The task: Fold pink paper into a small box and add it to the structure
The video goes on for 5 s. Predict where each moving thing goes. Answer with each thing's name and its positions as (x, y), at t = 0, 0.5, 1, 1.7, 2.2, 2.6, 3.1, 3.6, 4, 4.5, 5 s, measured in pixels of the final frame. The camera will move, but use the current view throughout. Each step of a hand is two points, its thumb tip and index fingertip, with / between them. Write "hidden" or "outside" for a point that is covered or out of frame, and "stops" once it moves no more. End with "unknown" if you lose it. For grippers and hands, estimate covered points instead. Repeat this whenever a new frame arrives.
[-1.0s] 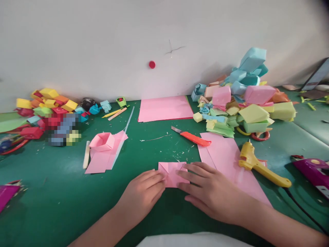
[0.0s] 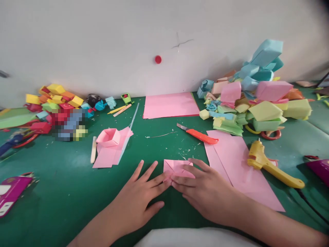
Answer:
small folded pink paper: (178, 172) (178, 170) (181, 166) (181, 171) (181, 171) (183, 171) (184, 172) (185, 171) (184, 167) (183, 167) (186, 171)
left hand: (161, 201)/(174, 182) (164, 200)/(174, 181) (173, 167)/(175, 168) (173, 165)/(176, 171) (178, 175)/(181, 174) (175, 187)/(183, 174) (168, 185)/(182, 177) (176, 176)/(174, 179) (175, 167)/(177, 170) (175, 166)/(178, 168) (171, 164)/(178, 165)
right hand: (181, 196)/(169, 186) (204, 185)/(195, 188) (186, 168)/(178, 150) (194, 167)/(185, 174) (190, 180)/(181, 176) (208, 185)/(184, 174) (213, 189)/(189, 175) (212, 176)/(192, 178) (196, 174)/(185, 171) (193, 173)/(187, 173) (198, 162)/(189, 164)

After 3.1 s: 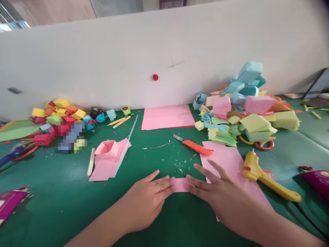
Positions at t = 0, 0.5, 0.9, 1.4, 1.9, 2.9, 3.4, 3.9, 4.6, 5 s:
small folded pink paper: (180, 185) (181, 184) (180, 180) (179, 180) (182, 184) (183, 174) (182, 177) (183, 185) (182, 182) (182, 180)
left hand: (164, 199)/(178, 190) (173, 190)/(170, 192) (171, 180)/(174, 183) (171, 178)/(175, 181) (167, 177)/(173, 178) (170, 177)/(173, 173) (169, 177)/(174, 170) (174, 200)/(179, 195) (171, 185)/(180, 185) (174, 192)/(178, 187)
right hand: (211, 204)/(186, 188) (209, 189)/(188, 191) (192, 187)/(181, 184) (189, 186)/(183, 186) (194, 175)/(185, 177) (200, 170)/(190, 173) (196, 177)/(188, 177) (200, 176)/(189, 176) (196, 181)/(182, 178) (194, 184)/(184, 180)

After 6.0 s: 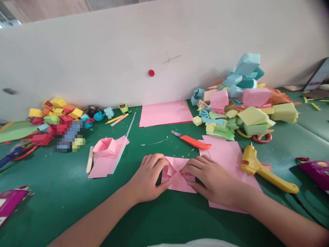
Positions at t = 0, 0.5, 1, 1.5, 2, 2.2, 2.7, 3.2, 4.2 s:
small folded pink paper: (178, 174) (178, 173) (175, 172) (174, 175) (174, 181) (174, 181) (176, 176) (178, 174) (182, 177)
left hand: (170, 180)/(169, 169) (162, 172)/(168, 171) (154, 163)/(158, 166) (157, 165)/(161, 167) (157, 164)/(162, 165) (157, 164)/(162, 165) (157, 165)/(162, 166) (158, 164)/(163, 163) (174, 189)/(168, 188)
right hand: (190, 180)/(185, 178) (189, 175)/(184, 177) (190, 175)/(182, 176) (194, 180)/(177, 180) (191, 201)/(175, 209) (191, 202)/(177, 212) (198, 178)/(189, 184) (200, 173)/(195, 179) (202, 186)/(201, 182)

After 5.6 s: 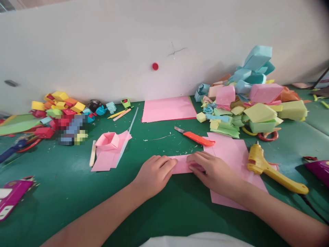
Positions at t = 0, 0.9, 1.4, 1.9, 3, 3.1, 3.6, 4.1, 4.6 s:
small folded pink paper: (182, 164) (181, 157) (181, 156) (181, 156) (177, 152) (177, 154) (180, 160) stops
left hand: (172, 166)/(176, 165) (176, 177)/(180, 161) (177, 181)/(180, 161) (176, 185)/(181, 161) (165, 162)/(171, 149) (164, 161)/(171, 150) (174, 171)/(176, 150) (173, 165)/(177, 163) (168, 159)/(174, 154)
right hand: (193, 166)/(189, 166) (192, 166)/(182, 163) (192, 172)/(182, 161) (189, 177)/(182, 161) (191, 173)/(182, 159) (193, 170)/(185, 157) (198, 170)/(186, 169) (195, 167)/(184, 167) (192, 165)/(181, 163)

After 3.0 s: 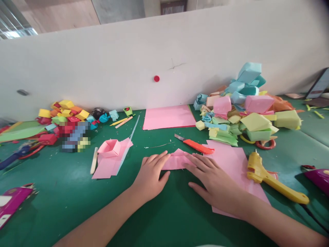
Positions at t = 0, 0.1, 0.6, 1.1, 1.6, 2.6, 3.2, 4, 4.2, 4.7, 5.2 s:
small folded pink paper: (178, 160) (178, 161) (181, 168) (182, 169) (180, 169) (182, 163) (181, 161) (180, 169) (179, 170) (185, 173) (186, 177)
left hand: (166, 170)/(172, 156) (165, 169)/(171, 157) (175, 179)/(177, 158) (174, 173)/(178, 170) (169, 167)/(175, 162) (166, 174)/(183, 167) (175, 187)/(180, 167) (172, 179)/(177, 176) (168, 168)/(171, 161) (163, 166)/(166, 160) (181, 193)/(182, 185)
right hand: (192, 182)/(183, 167) (194, 178)/(185, 165) (198, 178)/(186, 177) (196, 175)/(185, 174) (193, 173)/(182, 171) (198, 168)/(184, 166) (189, 178)/(180, 167) (198, 175)/(191, 179) (195, 182)/(191, 184) (202, 168)/(199, 172) (195, 182)/(186, 165)

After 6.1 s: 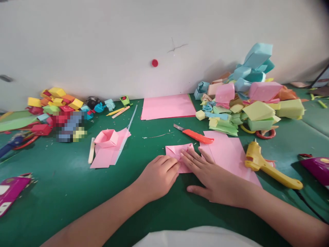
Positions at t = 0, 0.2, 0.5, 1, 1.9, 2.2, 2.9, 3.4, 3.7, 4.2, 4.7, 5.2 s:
small folded pink paper: (181, 158) (180, 155) (180, 154) (181, 155) (183, 160) (182, 163) (181, 161) (181, 163) (182, 166) (189, 168) (184, 162) (180, 164)
left hand: (177, 171)/(181, 168) (173, 164)/(180, 162) (171, 160)/(175, 152) (169, 157)/(172, 153) (174, 163)/(176, 163) (173, 174)/(178, 171) (173, 172)/(178, 170) (174, 174)/(177, 162) (172, 169)/(171, 164) (177, 174)/(184, 169) (168, 158)/(169, 160) (167, 174)/(177, 173)
right hand: (188, 189)/(179, 157) (192, 172)/(179, 157) (196, 159)/(185, 153) (198, 157)/(191, 157) (196, 163)/(190, 161) (199, 169)/(187, 168) (196, 166)/(189, 169) (196, 171)/(180, 161) (193, 171)/(190, 171) (196, 170)/(192, 172) (200, 168)/(192, 176) (196, 185)/(190, 179)

